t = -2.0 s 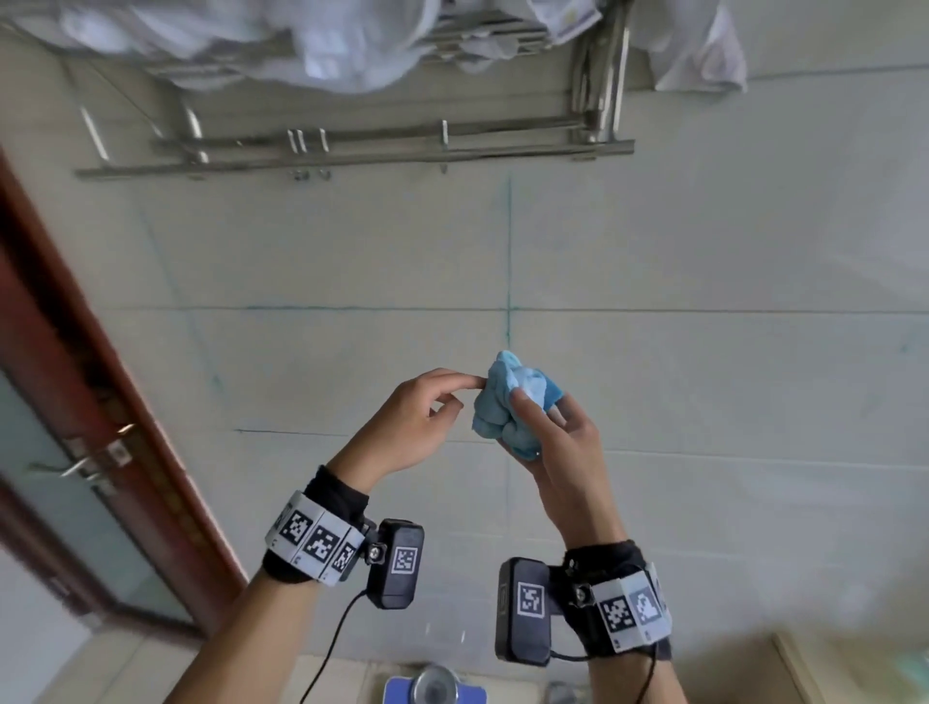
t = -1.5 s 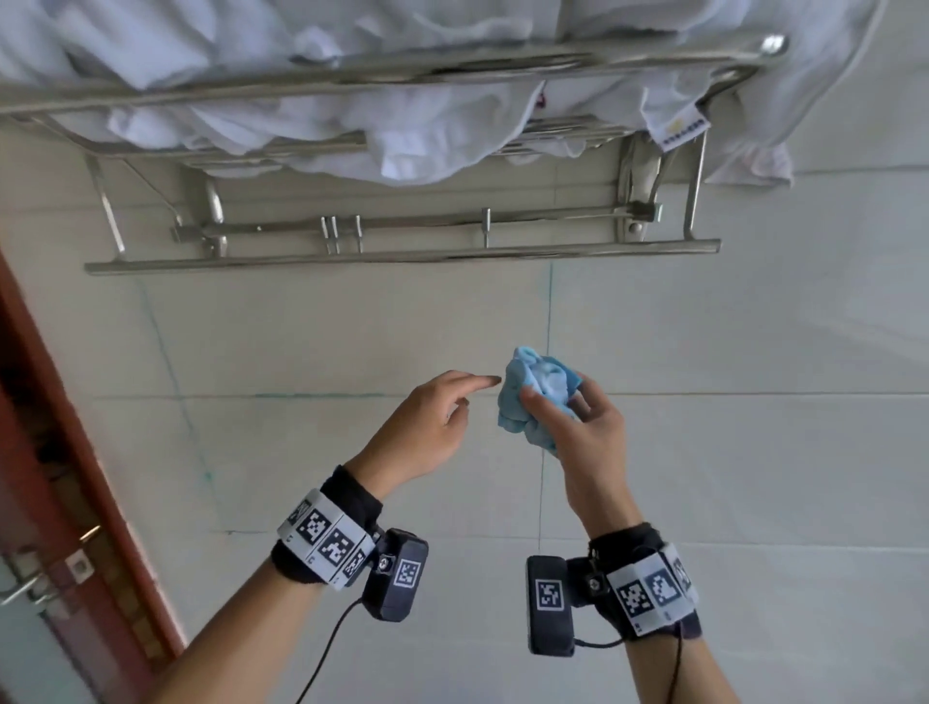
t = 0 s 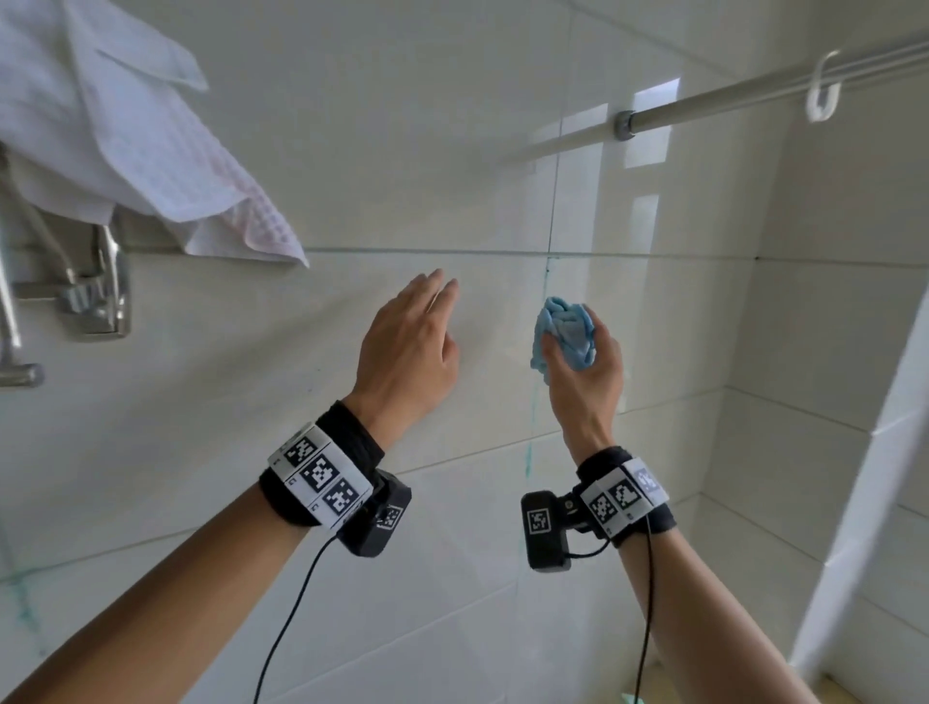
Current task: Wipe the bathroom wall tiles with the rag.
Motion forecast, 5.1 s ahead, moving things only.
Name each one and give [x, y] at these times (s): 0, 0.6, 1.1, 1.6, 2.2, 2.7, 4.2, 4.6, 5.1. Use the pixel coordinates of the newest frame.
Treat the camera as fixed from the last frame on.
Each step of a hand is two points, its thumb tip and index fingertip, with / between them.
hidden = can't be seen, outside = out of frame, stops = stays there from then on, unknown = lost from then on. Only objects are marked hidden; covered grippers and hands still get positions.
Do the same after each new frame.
light blue rag: [565, 335] [593, 231] [585, 266] [571, 271] [571, 267] [586, 267] [582, 261] [573, 270] [561, 300]
left hand: [441, 334]/[446, 281] [476, 239]/[487, 190] [486, 241]/[495, 183] [489, 244]/[499, 189] [486, 250]/[501, 195] [485, 257]/[501, 201] [487, 271]/[507, 213] [492, 286]/[513, 224] [491, 283]/[510, 230]
right hand: [551, 326]/[579, 306] [581, 228]/[595, 219] [581, 276]/[578, 257] [567, 282]/[560, 265] [574, 273]/[563, 261] [597, 276]/[581, 263] [588, 273]/[574, 268] [581, 284]/[566, 276] [572, 311]/[557, 301]

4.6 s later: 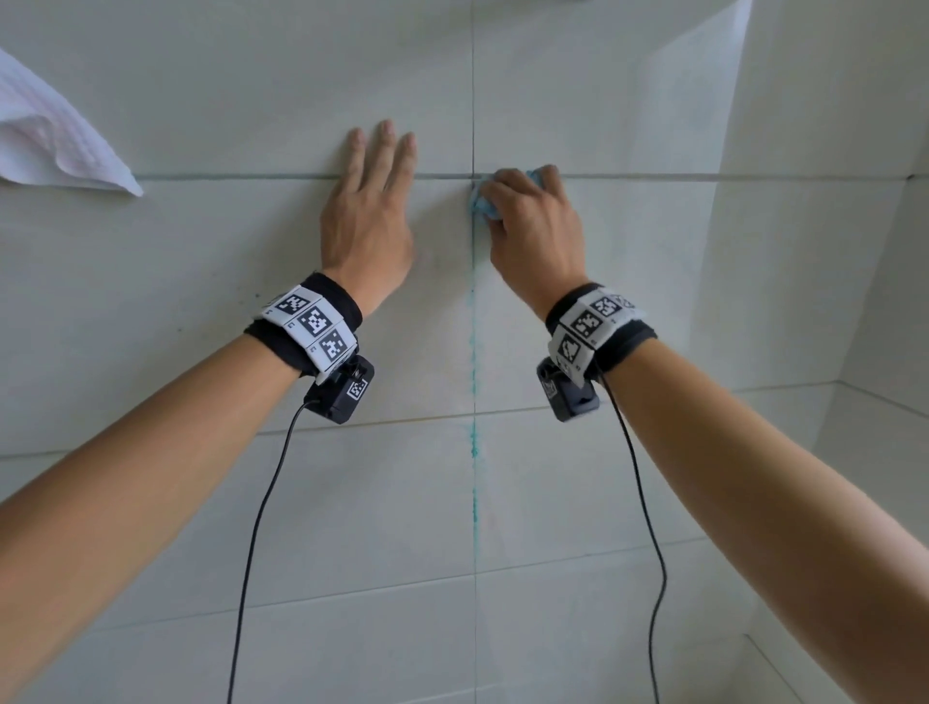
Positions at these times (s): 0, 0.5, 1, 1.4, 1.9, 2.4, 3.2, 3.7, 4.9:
light blue rag: [498, 196] [485, 238] [476, 290] [489, 259] [456, 197] [410, 210] [483, 244] [506, 248] [480, 386]
left hand: [384, 219]/[403, 136] [378, 215]/[401, 145] [379, 220]/[403, 150] [395, 250]/[393, 184] [291, 276]/[282, 199] [257, 278]/[272, 201] [384, 267]/[405, 208] [391, 275]/[413, 208] [383, 311]/[412, 250]
right hand: [509, 215]/[490, 205] [499, 253]/[481, 239] [492, 308]/[466, 290] [498, 280]/[477, 258] [464, 227]/[436, 200] [421, 245]/[389, 215] [494, 271]/[468, 244] [513, 266]/[495, 244] [491, 409]/[463, 383]

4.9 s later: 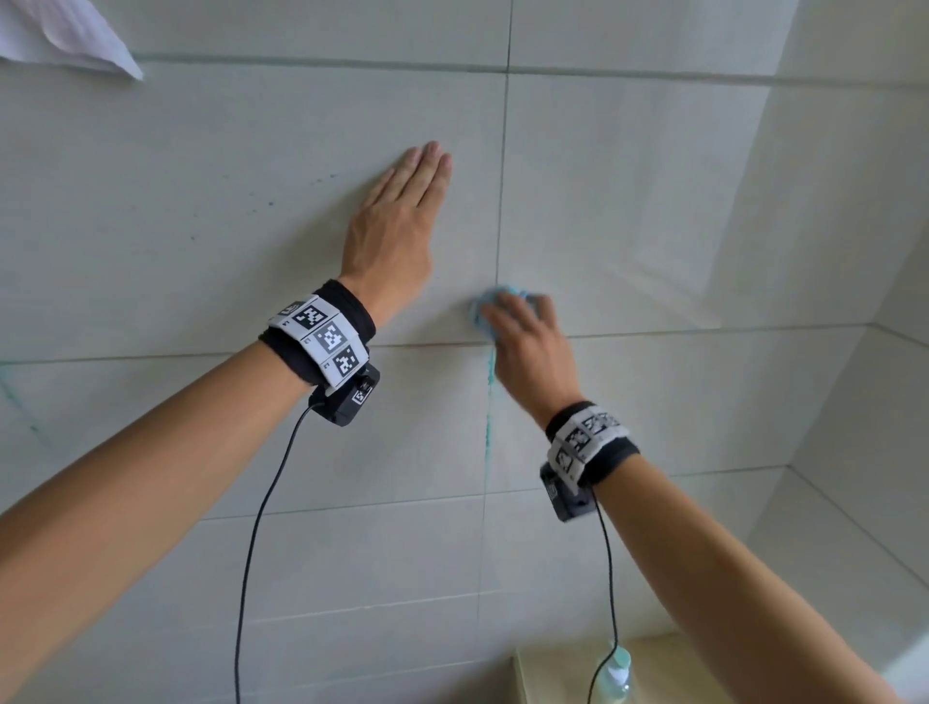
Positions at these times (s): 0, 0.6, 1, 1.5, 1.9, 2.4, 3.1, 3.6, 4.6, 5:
light blue rag: [502, 311] [514, 291] [509, 257] [496, 331] [491, 326] [498, 342] [429, 247] [475, 296] [494, 413] [495, 362]
left hand: [405, 224]/[437, 157] [411, 245]/[439, 178] [411, 263]/[441, 194] [407, 301]/[430, 238] [389, 324]/[416, 260] [364, 369]/[374, 297] [286, 348]/[281, 283] [325, 370]/[337, 303] [400, 391]/[389, 314] [401, 394]/[390, 316]
right hand: [512, 335]/[485, 307] [518, 317]/[500, 290] [517, 280]/[503, 256] [499, 345]/[488, 323] [493, 342]/[490, 316] [489, 344]/[499, 328] [435, 282]/[421, 240] [472, 313]/[471, 287] [495, 421]/[493, 402] [493, 371]/[500, 349]

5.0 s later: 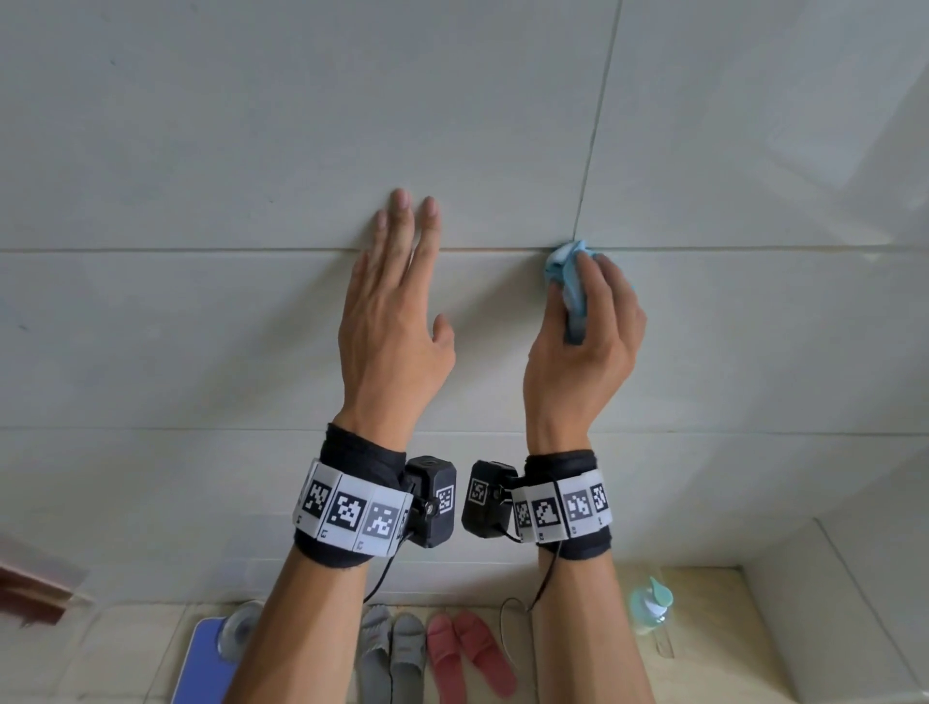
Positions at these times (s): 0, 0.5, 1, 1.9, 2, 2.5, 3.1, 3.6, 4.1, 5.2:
light blue rag: [570, 282] [568, 299] [589, 305] [633, 278] [628, 275] [600, 278] [572, 293] [561, 346] [547, 396] [541, 429]
left hand: [435, 319]/[420, 205] [441, 317]/[421, 204] [444, 316]/[425, 201] [441, 318]/[424, 204] [442, 317]/[425, 206] [457, 314]/[431, 205] [449, 322]/[434, 205] [457, 332]/[439, 218] [468, 362]/[423, 257] [465, 361]/[354, 317]
right hand: [565, 294]/[581, 263] [571, 321]/[562, 281] [591, 317]/[598, 289] [626, 282]/[642, 258] [623, 280]/[635, 257] [605, 292]/[606, 260] [575, 312]/[571, 277] [557, 355]/[556, 330] [547, 396]/[546, 380] [540, 431]/[540, 414]

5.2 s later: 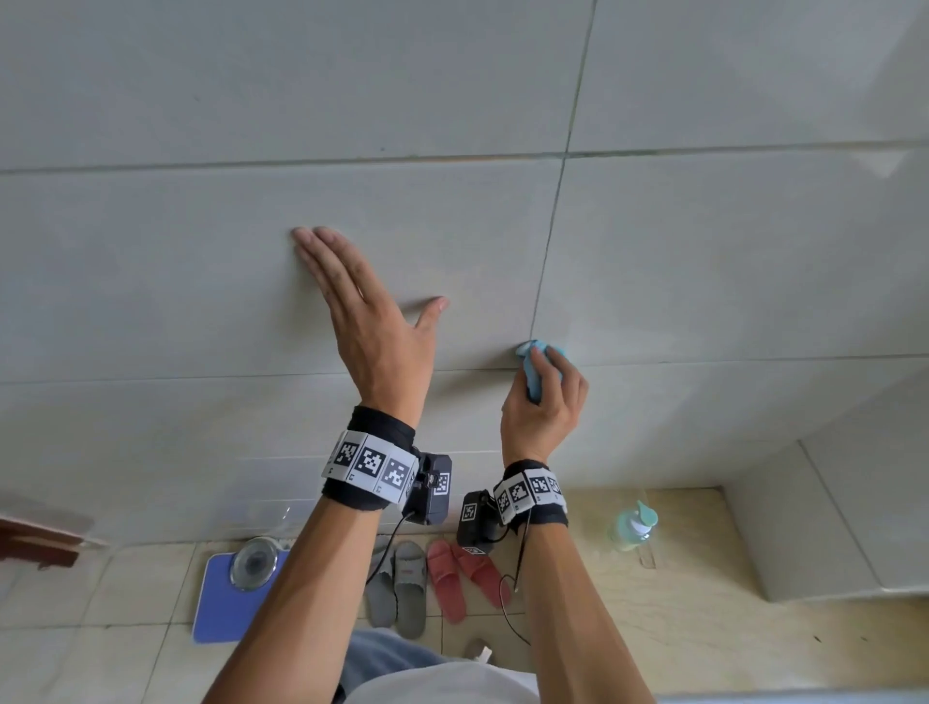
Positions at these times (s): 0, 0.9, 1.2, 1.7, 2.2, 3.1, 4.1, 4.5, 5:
light blue rag: [534, 366] [525, 398] [531, 416] [517, 394] [504, 396] [530, 393] [388, 181] [371, 195] [303, 295]
left hand: [450, 295]/[323, 247] [415, 296]/[323, 243] [408, 302]/[324, 244] [410, 300]/[326, 244] [417, 302]/[331, 244] [407, 321]/[335, 246] [275, 295]/[209, 217] [236, 289]/[191, 218] [215, 290]/[208, 246]
right hand: [534, 367]/[533, 350] [519, 396]/[524, 385] [540, 398]/[549, 396] [520, 380]/[525, 375] [502, 380]/[507, 376] [543, 370]/[552, 369] [384, 182]/[373, 168] [367, 206]/[346, 180] [292, 267]/[298, 251]

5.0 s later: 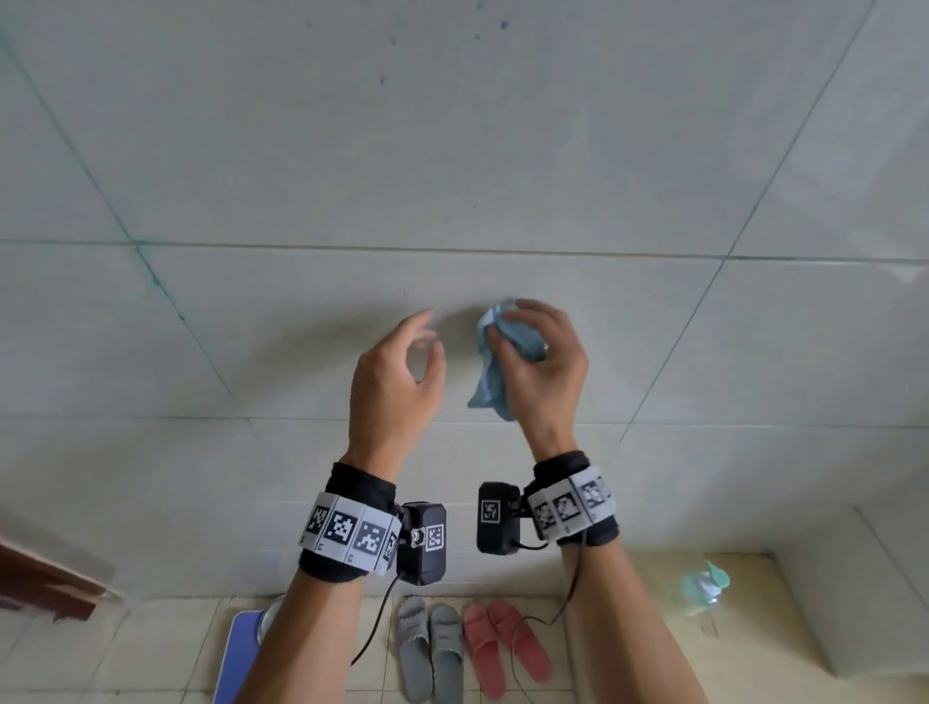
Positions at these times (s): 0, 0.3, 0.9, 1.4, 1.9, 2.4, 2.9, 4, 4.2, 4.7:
light blue rag: [504, 353] [515, 325] [503, 327] [489, 259] [692, 41] outside [428, 33] [353, 92] [344, 84] [278, 100]
left hand: [437, 346]/[431, 310] [486, 356]/[477, 350] [451, 347]/[457, 338] [449, 253]/[455, 258] [455, 81]/[475, 76] [378, 175]/[206, 92] [370, 181]/[198, 168] [128, 114]/outside [88, 58]/outside [63, 49]/outside
right hand: [496, 330]/[505, 318] [519, 295]/[535, 291] [529, 316]/[533, 289] [459, 297]/[493, 208] [643, 58]/outside [613, 15]/outside [442, 77]/[396, 10] [371, 136]/[318, 81] [366, 124]/[313, 69] [299, 140]/[250, 78]

